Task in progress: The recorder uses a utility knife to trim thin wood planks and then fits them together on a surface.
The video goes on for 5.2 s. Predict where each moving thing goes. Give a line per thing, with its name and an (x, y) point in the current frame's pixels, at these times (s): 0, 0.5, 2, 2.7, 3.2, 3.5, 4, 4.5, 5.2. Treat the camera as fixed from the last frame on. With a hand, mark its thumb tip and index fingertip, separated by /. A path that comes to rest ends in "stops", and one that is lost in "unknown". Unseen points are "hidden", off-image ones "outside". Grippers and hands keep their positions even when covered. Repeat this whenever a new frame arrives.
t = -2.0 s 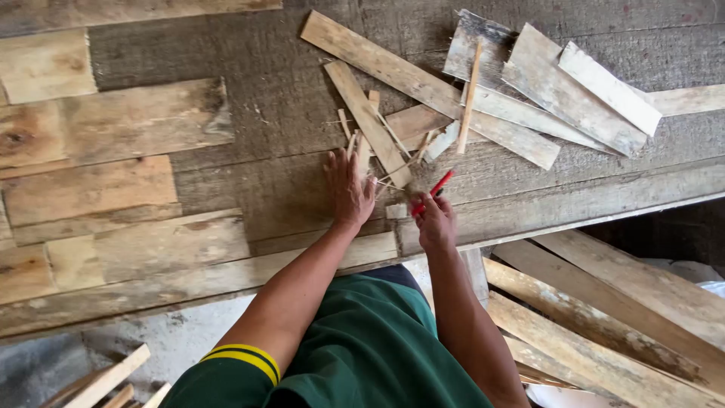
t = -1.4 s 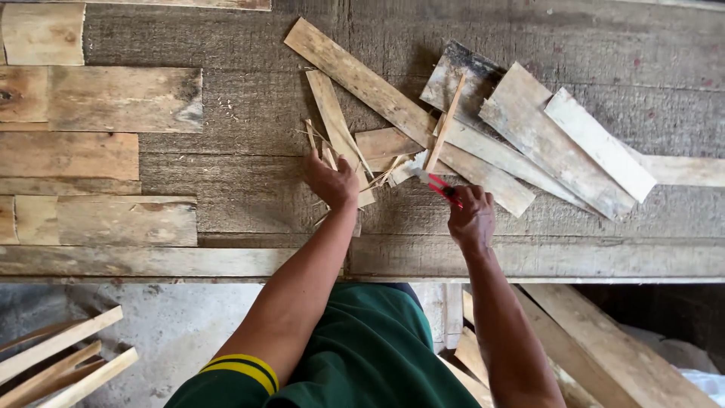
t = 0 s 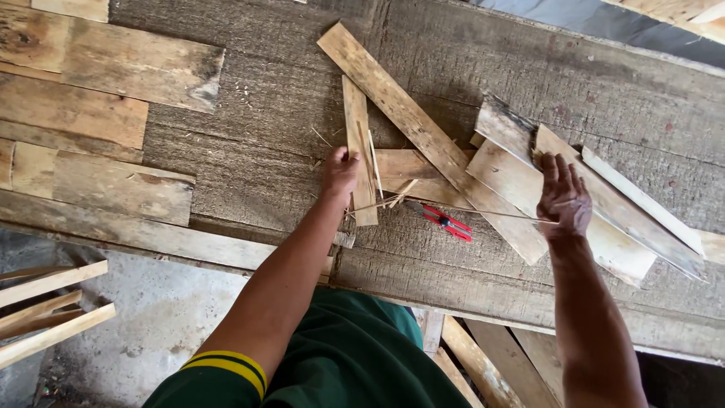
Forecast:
long pale wood plank: (711, 246) (635, 219) (633, 290) (620, 295) (633, 305) (589, 288) (478, 248) (459, 200) (449, 194)
short narrow wood slat: (359, 150) (368, 149) (383, 159) (379, 164) stops
dark-stained wide wood piece: (506, 129) (479, 133) stops
wide weathered wood piece: (617, 204) (612, 198) (588, 194) stops
broad whitish wood sheet: (544, 210) (621, 240) (603, 264) stops
thin wood stick: (487, 212) (464, 264) stops
bunch of wood splinters: (334, 170) (346, 186) (353, 193) (357, 180) stops
left hand: (358, 152)/(355, 152) (366, 150)/(367, 147) (373, 159)/(365, 175) (371, 155)/(359, 142) (345, 208)/(381, 225) (339, 205)/(341, 202) (187, 170)/(193, 169) (110, 190)/(109, 173) (89, 183)/(97, 174)
right hand: (554, 175)/(550, 153) (528, 180)/(531, 155) (483, 229)/(476, 216) (484, 244)/(481, 256) (486, 236)/(492, 254) (450, 229)/(467, 225) (476, 234)/(470, 216) (412, 190)/(407, 181) (405, 187)/(401, 158)

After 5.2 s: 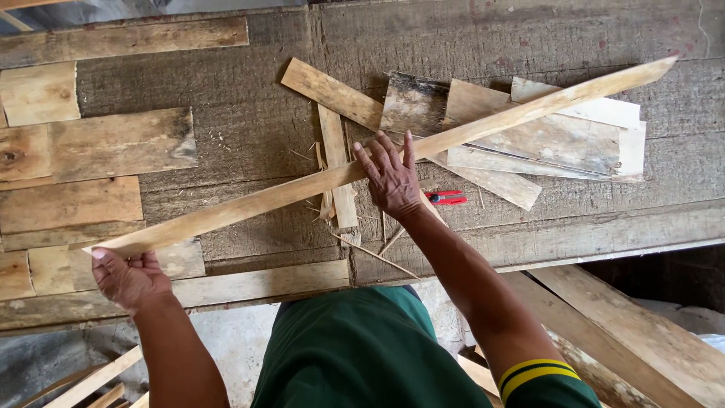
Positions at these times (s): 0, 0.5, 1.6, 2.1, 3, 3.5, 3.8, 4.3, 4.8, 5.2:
long pale wood plank: (402, 154) (398, 146) (476, 71) (564, 96) (529, 147) (527, 51) (526, 29) (521, 16) outside outside
left hand: (96, 255)/(101, 247) (87, 239)/(82, 237) (240, 150)/(243, 143) (339, 153)/(339, 142) (269, 121)/(268, 116) (312, 85)/(310, 80) (339, 50)/(336, 45) (335, 40)/(331, 33) (337, 34)/(323, 20) (338, 32)/(328, 20)
right hand: (371, 168)/(356, 142) (407, 157)/(432, 153) (559, 39)/(575, 45) (634, 80)/(673, 85) (584, 144)/(592, 141) (555, 50)/(566, 42) (560, 23)/(572, 19) (477, 48)/(515, 29) (445, 99)/(452, 75) (435, 133)/(440, 112)

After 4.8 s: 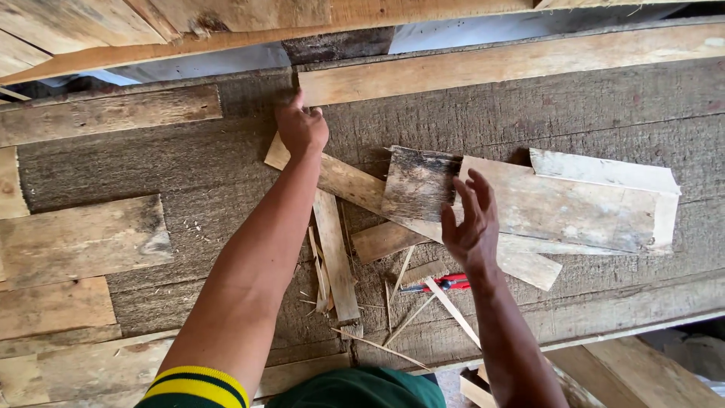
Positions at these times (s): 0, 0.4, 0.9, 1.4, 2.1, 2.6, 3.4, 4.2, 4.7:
long pale wood plank: (521, 62) (527, 61) (533, 63) (546, 79) stops
speckled medium-length wood plank: (410, 215) (410, 215) (410, 215) (410, 215) (445, 262) (459, 264) (437, 371) (377, 302) (355, 286)
thin wood stick: (454, 313) (454, 313) (454, 313) (454, 313) (454, 313) (454, 313) (454, 313) (470, 319) outside
bunch of wood splinters: (321, 278) (321, 278) (321, 278) (321, 278) (339, 274) (352, 315) stops
left hand: (316, 109)/(299, 92) (318, 104)/(304, 90) (320, 109)/(303, 91) (291, 137)/(280, 133) (358, 299)/(341, 285) (395, 306)/(379, 288) (338, 273)/(309, 253) (224, 288)/(232, 284) (198, 297)/(207, 287)
right hand: (448, 203)/(456, 178) (437, 239)/(442, 217) (454, 261)/(462, 243) (514, 278)/(548, 274) (527, 273)/(528, 262) (502, 265)/(511, 247) (577, 299)/(562, 296) (478, 313)/(478, 309) (465, 290)/(461, 275)

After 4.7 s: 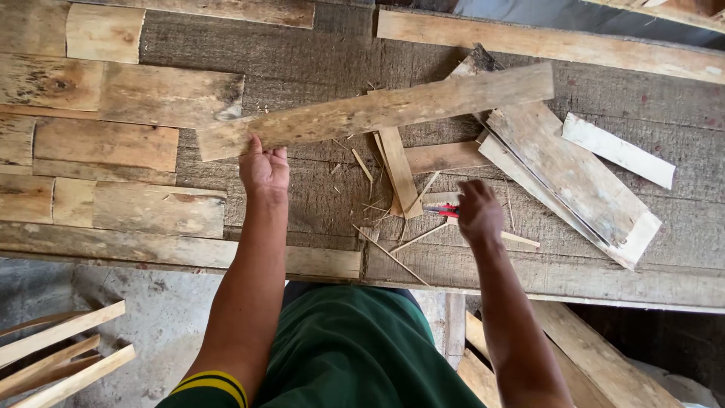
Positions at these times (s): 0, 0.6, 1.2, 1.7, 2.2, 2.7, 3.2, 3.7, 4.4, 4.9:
red utility knife: (446, 210) (446, 210) (446, 210) (446, 210) (446, 210) (446, 210) (446, 210) (446, 210) (447, 211) (490, 210)
speckled medium-length wood plank: (379, 110) (371, 123) (422, 142) (481, 164) (483, 181) stops
short narrow wood slat: (395, 156) (395, 156) (395, 156) (395, 156) (454, 185) (460, 168) stops
tan plank with grey tip: (442, 156) (435, 164) (438, 195) (465, 194) (432, 201) (461, 220) (395, 222) (363, 219) (343, 203) (333, 196)
left hand: (248, 132)/(256, 127) (243, 149)/(250, 145) (294, 148)/(302, 144) (350, 141)/(360, 142) (402, 155)/(385, 156) (430, 165)/(433, 167) (356, 219)/(368, 208) (298, 215)/(312, 209) (263, 193)/(280, 190) (278, 182)/(287, 186)
right hand: (459, 195)/(458, 184) (443, 171)/(434, 158) (450, 184)/(448, 185) (459, 203)/(454, 187) (455, 208)/(457, 188) (484, 219)/(474, 204) (442, 224)/(449, 203) (526, 190)/(521, 183) (453, 211)/(452, 198) (483, 216)/(490, 225)

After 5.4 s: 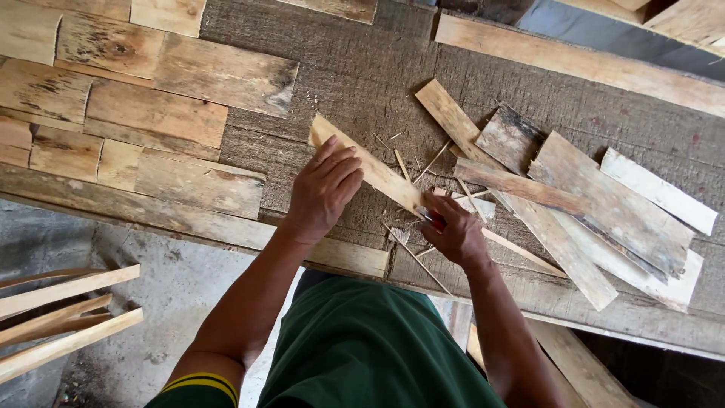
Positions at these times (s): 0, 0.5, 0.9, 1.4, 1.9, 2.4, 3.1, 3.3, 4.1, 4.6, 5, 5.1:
red utility knife: (434, 221) (455, 222) (443, 214) (449, 205) (448, 185) (457, 129) (465, 115) (469, 115) (467, 110) (460, 113) (446, 120) (440, 125)
tan plank with grey tip: (379, 176) (489, 127) (504, 166) (490, 167) (452, 146) (447, 117) (441, 101) (447, 104) (449, 97) (447, 104) (437, 102) (433, 105)
left hand: (362, 173)/(360, 173) (381, 200)/(386, 192) (393, 219)/(401, 208) (376, 196)/(384, 191) (330, 124)/(328, 106) (337, 90)/(340, 80) (338, 66)/(352, 75) (348, 74)/(355, 77) (350, 82)/(354, 76) (336, 82)/(337, 76) (339, 88)/(331, 67) (368, 116)/(372, 103)
right hand: (420, 228)/(426, 197) (443, 196)/(439, 185) (493, 170)/(459, 172) (494, 178)/(459, 173) (446, 180)/(452, 156) (444, 136)/(456, 101) (467, 106)/(464, 111) (470, 105)/(467, 112) (462, 109)/(468, 99) (461, 104)/(460, 93) (425, 106)/(431, 98) (420, 111)/(423, 104)

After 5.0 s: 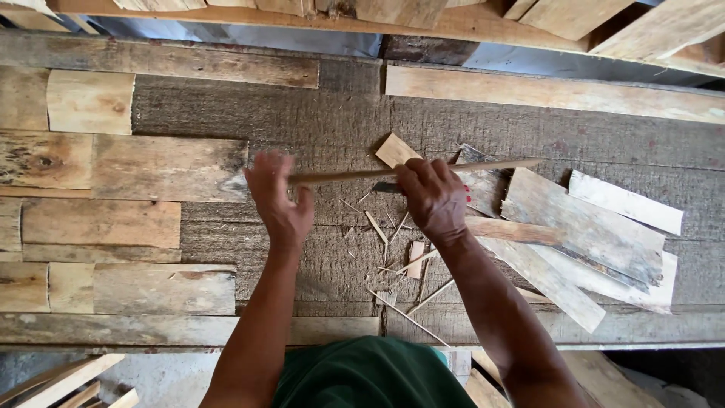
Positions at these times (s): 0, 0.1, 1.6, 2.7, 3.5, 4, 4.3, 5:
red utility knife: (421, 190) (416, 197) (464, 195) (442, 189) (430, 113) (411, 99) stops
tan plank with grey tip: (408, 171) (405, 175) (410, 177) (443, 176) (433, 102) (417, 86) (416, 88) (408, 92)
left hand: (303, 173)/(289, 157) (339, 194)/(341, 184) (315, 149)/(314, 142) (338, 180)/(330, 154) (305, 112)/(306, 83) (307, 107)/(318, 86) (307, 106)/(320, 85) (319, 101)/(318, 84)
right hand: (396, 177)/(401, 168) (392, 183)/(394, 176) (416, 198)/(418, 165) (428, 196)/(423, 161) (420, 110)/(413, 84) (403, 94)/(397, 76) (405, 99)/(396, 81) (399, 109)/(394, 84)

